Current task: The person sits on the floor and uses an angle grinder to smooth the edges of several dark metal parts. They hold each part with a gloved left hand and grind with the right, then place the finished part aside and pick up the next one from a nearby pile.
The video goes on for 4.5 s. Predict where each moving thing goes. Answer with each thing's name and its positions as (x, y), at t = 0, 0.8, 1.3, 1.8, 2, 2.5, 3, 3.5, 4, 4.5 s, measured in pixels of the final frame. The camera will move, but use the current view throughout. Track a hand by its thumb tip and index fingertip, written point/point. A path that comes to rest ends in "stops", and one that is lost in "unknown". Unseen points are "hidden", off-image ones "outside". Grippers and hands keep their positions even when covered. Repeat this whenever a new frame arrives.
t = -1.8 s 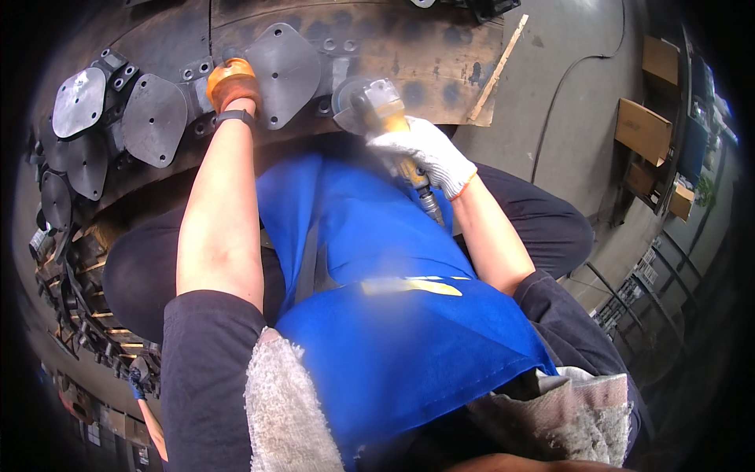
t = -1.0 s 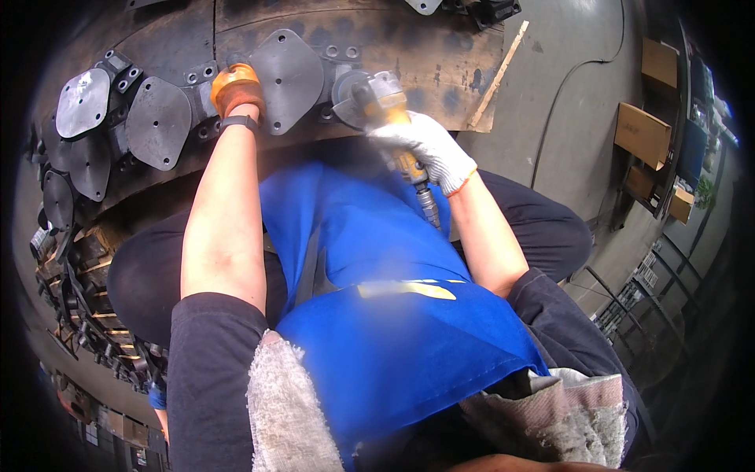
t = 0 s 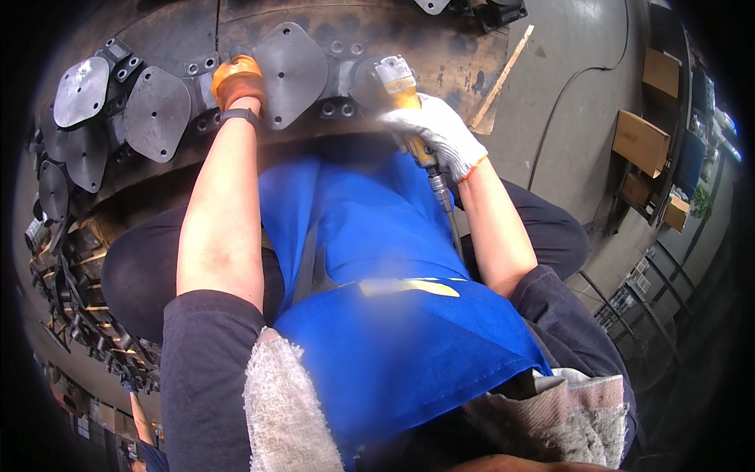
yellow angle grinder: (403, 100) (399, 105) (400, 117) (390, 124) (400, 127) (391, 128) (386, 128) (390, 120) (397, 124) (394, 114)
dark metal bracket with oval plate: (290, 76) (290, 76) (288, 76) (287, 75) (283, 77) (274, 78) stops
right hand: (385, 121)/(393, 122) (381, 122)/(387, 127) (384, 137)/(392, 139) (373, 148)/(383, 144) (383, 151)/(396, 148) (376, 155)/(388, 152) (372, 155)/(383, 145) (372, 143)/(385, 136) (378, 149)/(390, 142) (376, 134)/(379, 137)

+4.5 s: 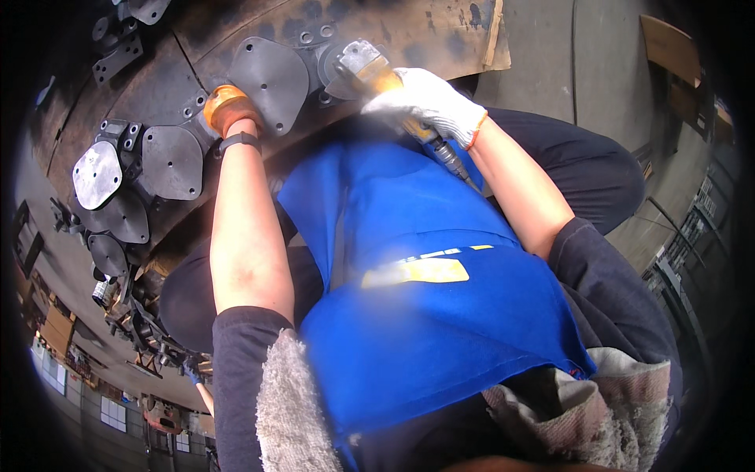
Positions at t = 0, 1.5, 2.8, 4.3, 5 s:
yellow angle grinder: (383, 83) (469, 117) (352, 133) (446, 86) (563, 57)
dark metal bracket with oval plate: (271, 84) (267, 70) (276, 66) (274, 67) (297, 80)
left hand: (234, 99)/(229, 96) (226, 49)/(220, 56) (222, 50)/(220, 57) (223, 43)/(219, 53) (272, 72)/(253, 74)
right hand: (370, 109)/(379, 109) (456, 146)/(453, 135) (349, 174)/(358, 147) (433, 127)/(430, 106) (555, 58)/(524, 37)

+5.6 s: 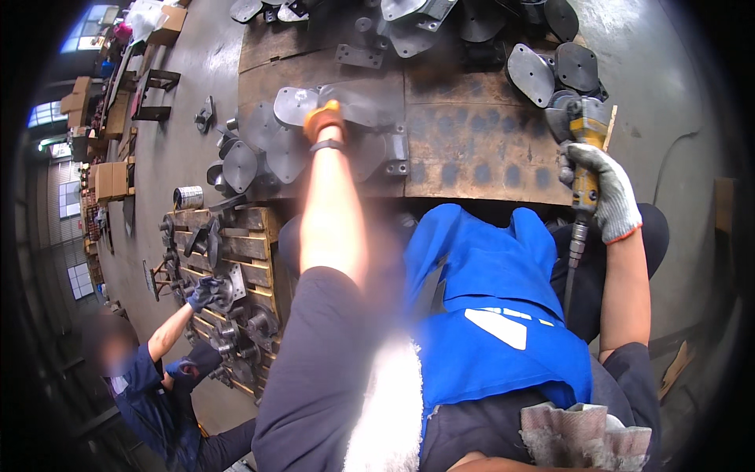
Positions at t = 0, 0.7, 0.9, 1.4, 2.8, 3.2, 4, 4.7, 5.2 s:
yellow angle grinder: (586, 147) (514, 181) (515, 182) (519, 181) (541, 191) (537, 193) (530, 184) (531, 183) (531, 162)
left hand: (336, 103)/(326, 113) (451, 201)/(438, 186) (457, 214)/(445, 202) (485, 212)/(472, 196) (518, 204)/(513, 185) (518, 207)/(511, 188) (497, 222)/(492, 205) (500, 216)/(493, 200) (501, 197)/(497, 190)
right hand: (576, 148)/(569, 148) (501, 188)/(504, 185) (501, 184)/(501, 183) (505, 194)/(513, 192) (523, 167)/(520, 174) (514, 170)/(512, 176) (510, 175)/(507, 179) (512, 176)/(510, 179) (520, 149)/(517, 148)

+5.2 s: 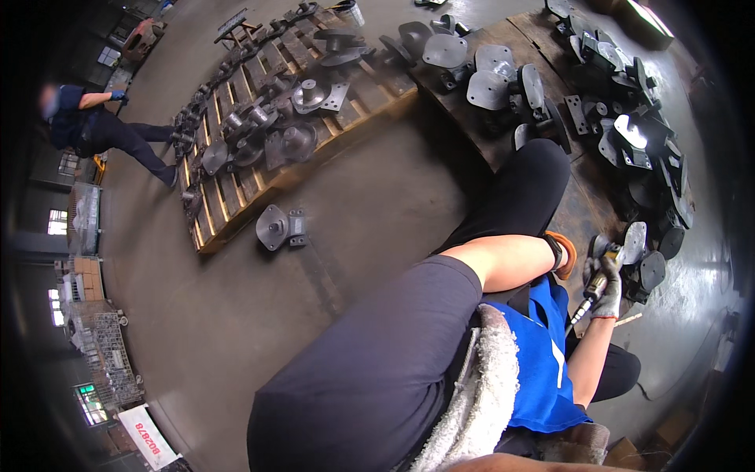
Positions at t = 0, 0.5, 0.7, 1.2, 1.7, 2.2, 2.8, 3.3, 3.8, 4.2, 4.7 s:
yellow angle grinder: (603, 271) (646, 306) (644, 306) (644, 295) (648, 311) (643, 330) (642, 326) (640, 340) (649, 352) stops
dark metal bracket with oval plate: (635, 242) (635, 242) (635, 242) (635, 242) (635, 242) (635, 242) (635, 242) (635, 242) (635, 242) (635, 242) (594, 249)
left hand: (556, 273)/(555, 267) (537, 237)/(535, 231) (540, 240)/(538, 233) (536, 237)/(534, 230) (535, 236)/(536, 232) (535, 266)/(533, 258) (533, 265)/(531, 257) (542, 281)/(537, 268) (574, 253)/(568, 243) (612, 211)/(600, 213) (572, 235)/(567, 236)
right hand: (607, 259)/(604, 258) (658, 296)/(656, 282) (654, 295)/(650, 285) (653, 279)/(646, 273) (656, 298)/(654, 286) (655, 320)/(654, 308) (656, 312)/(652, 300) (656, 331)/(657, 317) (653, 349)/(650, 338) (642, 355)/(639, 347) (645, 353)/(642, 343)

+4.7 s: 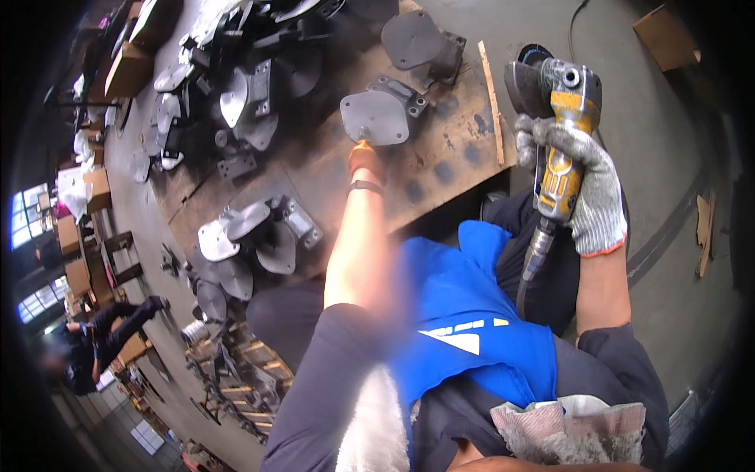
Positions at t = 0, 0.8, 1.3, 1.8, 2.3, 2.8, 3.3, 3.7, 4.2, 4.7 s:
yellow angle grinder: (566, 130) (496, 152) (466, 177) (457, 176) (458, 179) (446, 175) (412, 196) (393, 203) stops
dark metal bracket with oval plate: (376, 117) (328, 201) (318, 205) (315, 210) (334, 195) (327, 205) (323, 206) (324, 207) (329, 204) (320, 210)
left hand: (365, 134)/(368, 134) (308, 189)/(306, 191) (313, 179)/(315, 192) (305, 173)/(313, 190) (326, 188)/(325, 190) (303, 182)/(302, 198) (299, 176)/(298, 202) (300, 180)/(301, 200) (309, 184)/(306, 198) (304, 190)/(305, 199)
right hand: (560, 136)/(535, 127) (480, 162)/(475, 165) (453, 183)/(456, 183) (446, 181)/(453, 183) (444, 185)/(449, 188) (439, 187)/(442, 190) (404, 217)/(413, 216) (389, 223)/(396, 226) (392, 222)/(402, 222) (392, 223)/(404, 221)

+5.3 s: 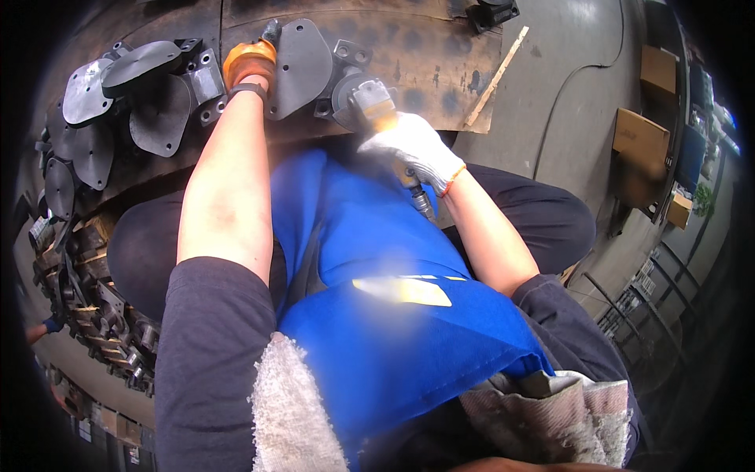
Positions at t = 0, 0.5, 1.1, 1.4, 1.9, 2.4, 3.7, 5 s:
yellow angle grinder: (382, 123) (388, 129) (385, 135) (392, 133) (394, 125) (381, 122) (398, 118) (397, 122)
left hand: (270, 40)/(256, 51) (269, 37)/(250, 49) (267, 35)/(251, 47) (270, 28)/(247, 48) (274, 23)/(244, 48) (268, 26)/(243, 51) (269, 24)/(241, 51) (275, 24)/(246, 48)
right hand: (368, 147)/(379, 145) (372, 154)/(386, 148) (371, 163)/(385, 157) (375, 160)/(386, 152) (374, 149)/(385, 148) (365, 146)/(380, 141) (380, 140)/(389, 142) (382, 146)/(389, 147)

